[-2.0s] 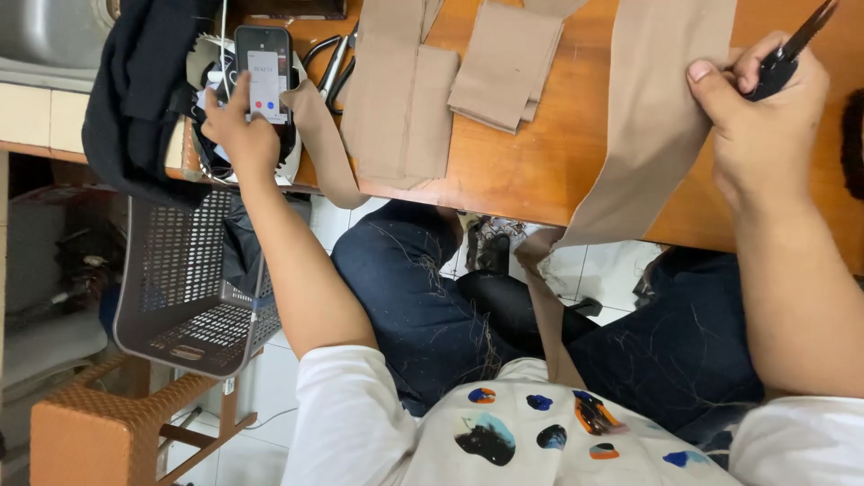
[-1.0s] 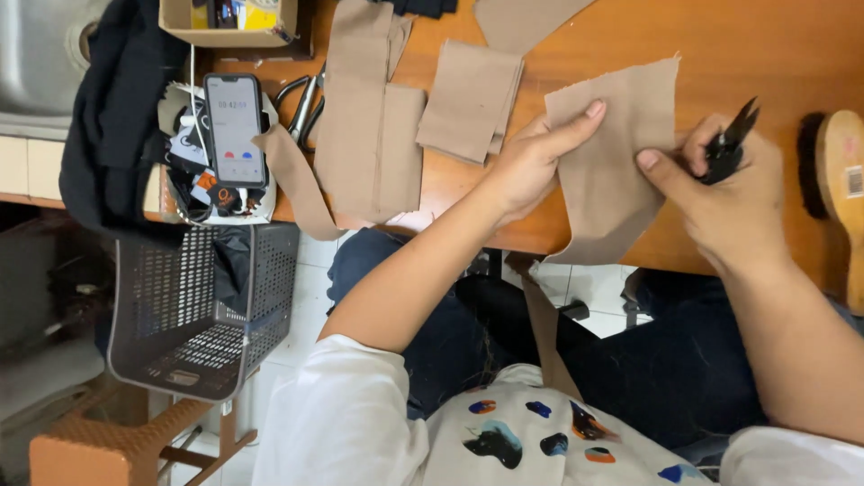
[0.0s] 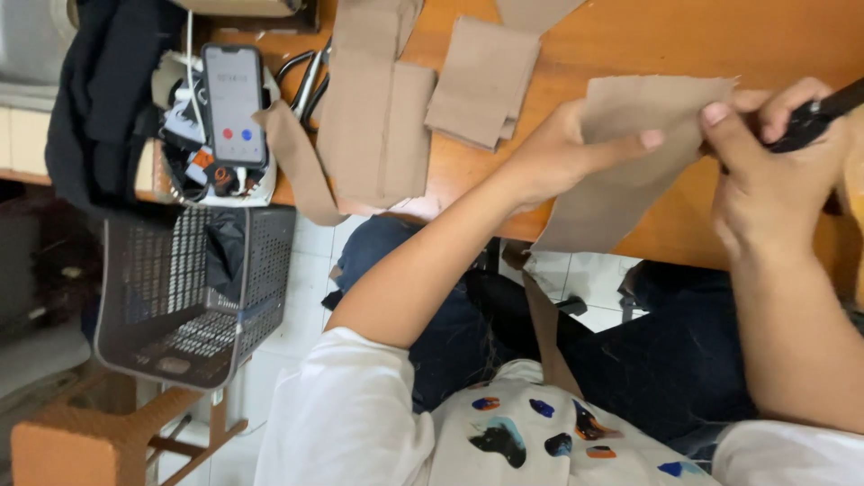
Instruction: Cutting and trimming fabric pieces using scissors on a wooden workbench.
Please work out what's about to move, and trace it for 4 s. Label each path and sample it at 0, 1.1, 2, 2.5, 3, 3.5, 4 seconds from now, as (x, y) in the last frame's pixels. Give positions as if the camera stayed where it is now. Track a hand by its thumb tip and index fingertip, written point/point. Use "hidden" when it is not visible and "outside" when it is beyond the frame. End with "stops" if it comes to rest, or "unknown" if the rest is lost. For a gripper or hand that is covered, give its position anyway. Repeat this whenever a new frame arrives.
long tan fabric strip: (621, 182) (644, 168) (658, 178) (656, 178) stops
black thread snips: (810, 119) (773, 129) (726, 115) (729, 112) (727, 119) (725, 125) (741, 105)
left hand: (657, 141)/(665, 108) (651, 109)/(651, 96) (672, 117)/(672, 103) (663, 123)/(666, 110) (662, 123)/(666, 110) (668, 127)/(671, 113) (665, 130)/(668, 118)
right hand: (712, 107)/(771, 134) (843, 78)/(747, 141) (762, 110)/(672, 167) (763, 111)/(668, 160) (767, 93)/(675, 142) (764, 103)/(698, 146) (769, 91)/(682, 144)

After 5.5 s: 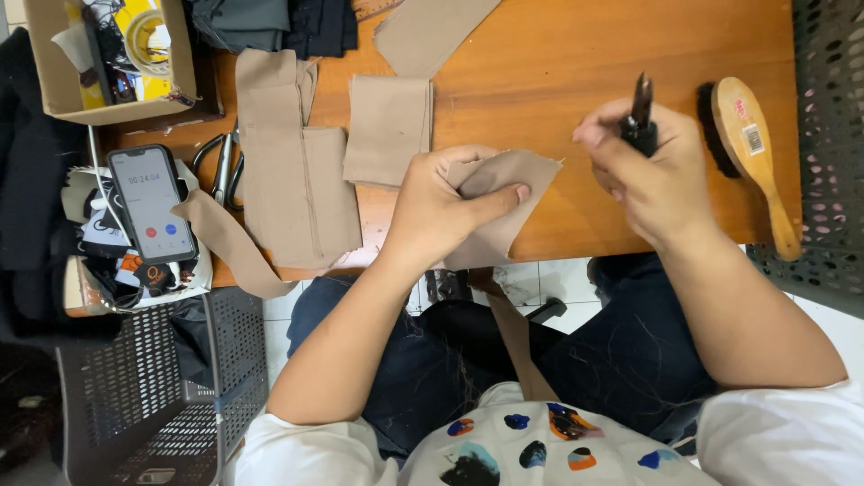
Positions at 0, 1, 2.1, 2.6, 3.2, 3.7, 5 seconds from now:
long tan fabric strip: (494, 229) (468, 240) (466, 246) (468, 246) (468, 245) (474, 242) (478, 237)
black thread snips: (640, 127) (559, 189) (557, 193) (553, 192) (553, 193) (556, 197) (558, 185)
left hand: (526, 189)/(520, 184) (520, 171)/(511, 145) (516, 181)/(507, 159) (516, 178)/(507, 155) (515, 179)/(505, 153) (525, 187)/(513, 153) (523, 181)/(512, 150)
right hand: (587, 131)/(584, 137) (550, 149)/(559, 210) (543, 157)/(565, 213) (540, 152)/(564, 214) (541, 156)/(565, 214) (543, 158)/(567, 216) (552, 143)/(563, 205)

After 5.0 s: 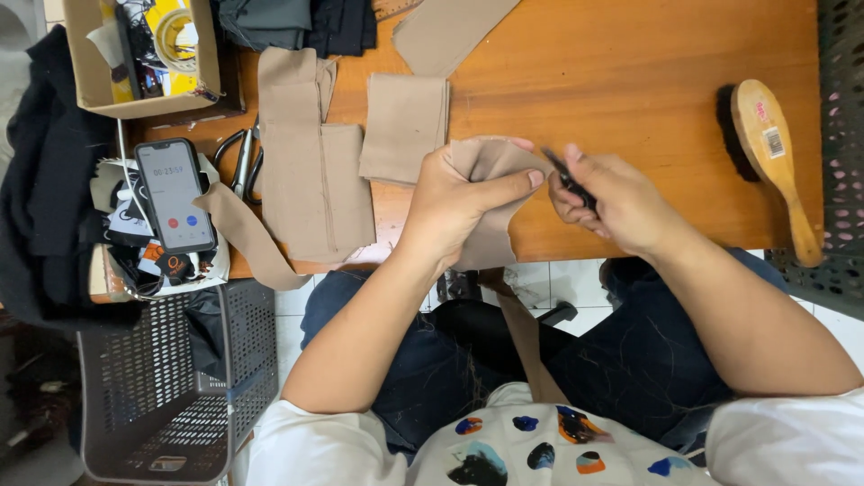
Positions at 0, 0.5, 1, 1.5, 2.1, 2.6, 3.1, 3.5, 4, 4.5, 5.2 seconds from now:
long tan fabric strip: (491, 232) (508, 232) (526, 242) (534, 229) (534, 232) (534, 233) (533, 233) (532, 234) (527, 233) stops
black thread snips: (572, 182) (604, 153) (611, 163) (591, 171) (567, 181) (565, 181) (563, 181) (567, 187) (558, 180) stops
left hand: (538, 177)/(527, 147) (547, 196)/(535, 170) (556, 216)/(546, 190) (532, 190)/(538, 177) (538, 193)/(543, 180) (550, 192)/(554, 181) (544, 192)/(550, 180) (550, 191)/(555, 179) (544, 190)/(550, 175) stops
right hand: (567, 140)/(577, 203) (555, 169)/(566, 161) (548, 177)/(558, 166) (593, 149)/(585, 197) (572, 164)/(605, 212) (569, 162)/(590, 218) (568, 162)/(592, 217) (565, 166)/(594, 218) (566, 160)/(580, 219) (564, 160)/(582, 218) (561, 163)/(573, 221)

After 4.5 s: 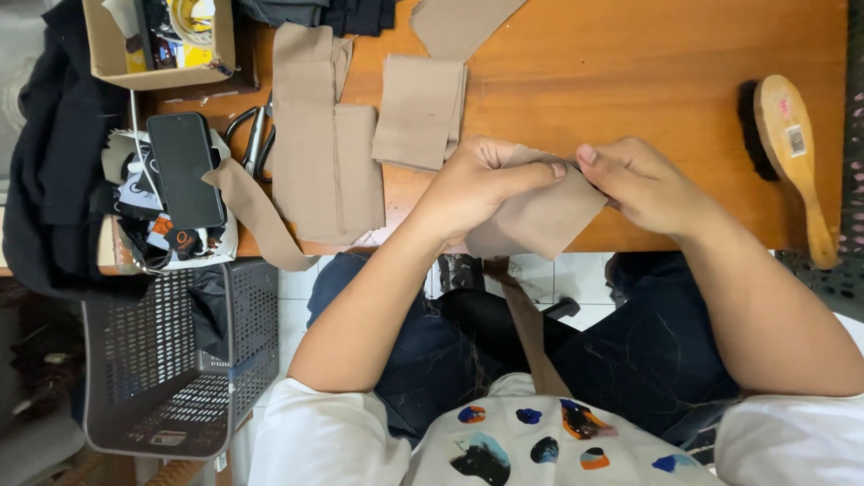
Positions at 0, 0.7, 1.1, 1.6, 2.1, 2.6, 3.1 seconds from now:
long tan fabric strip: (545, 216) (542, 215) (541, 214) (549, 220) (548, 220) (542, 210) (520, 223)
black thread snips: (578, 166) (574, 166) (571, 165) (580, 180) (583, 184) (569, 115) (621, 107)
left hand: (562, 172)/(571, 162) (561, 169)/(570, 158) (563, 168)/(572, 159) (566, 178)/(574, 166) (570, 179)/(577, 167) (560, 156)/(571, 148) (448, 80)/(512, 15)
right hand: (584, 145)/(599, 205) (581, 148)/(589, 207) (580, 147)/(572, 206) (575, 149)/(576, 208) (576, 153)/(573, 205) (583, 125)/(589, 155) (613, 174)/(545, 168)

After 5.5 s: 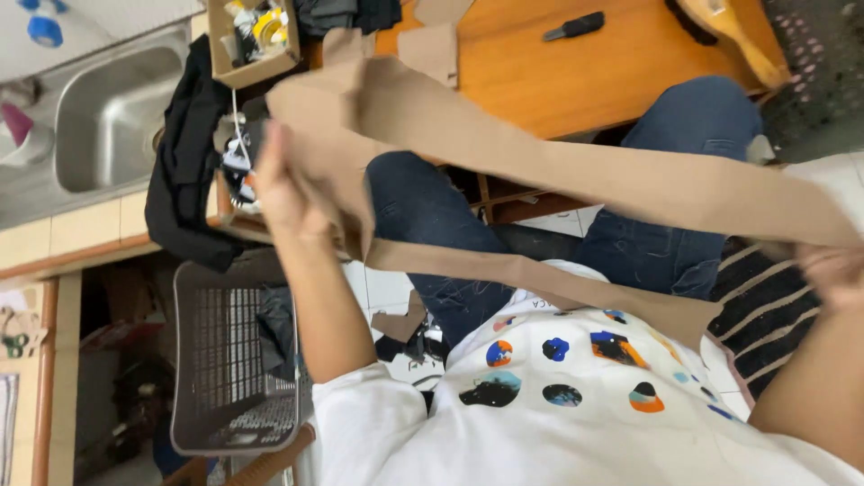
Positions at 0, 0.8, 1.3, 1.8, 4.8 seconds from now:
long tan fabric strip: (473, 135) (682, 219) (567, 218) (382, 149) (434, 208)
left hand: (266, 128)/(302, 111) (640, 284)/(643, 229) (513, 161)/(517, 131) (148, 79)/(205, 20) unknown

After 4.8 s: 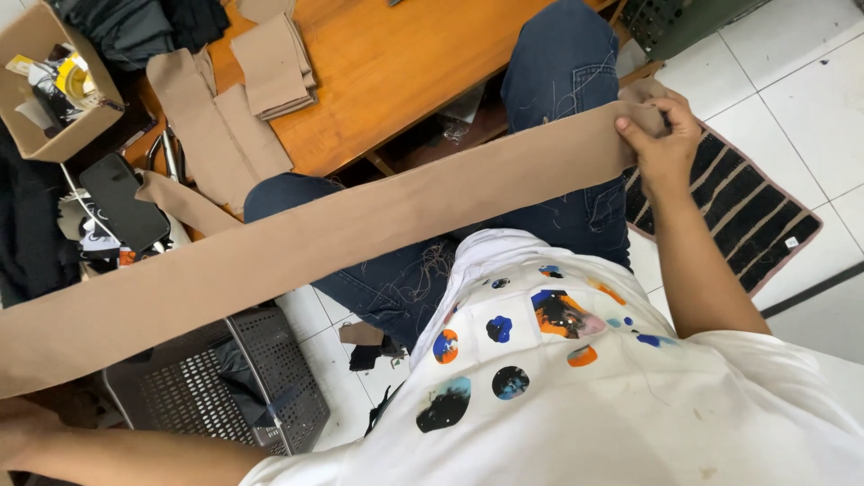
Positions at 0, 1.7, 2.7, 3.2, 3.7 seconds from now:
long tan fabric strip: (344, 227) (365, 264) (359, 259) (421, 166) (409, 170)
right hand: (619, 118)/(640, 106) (623, 118)/(631, 118) (645, 106)/(662, 87) unknown

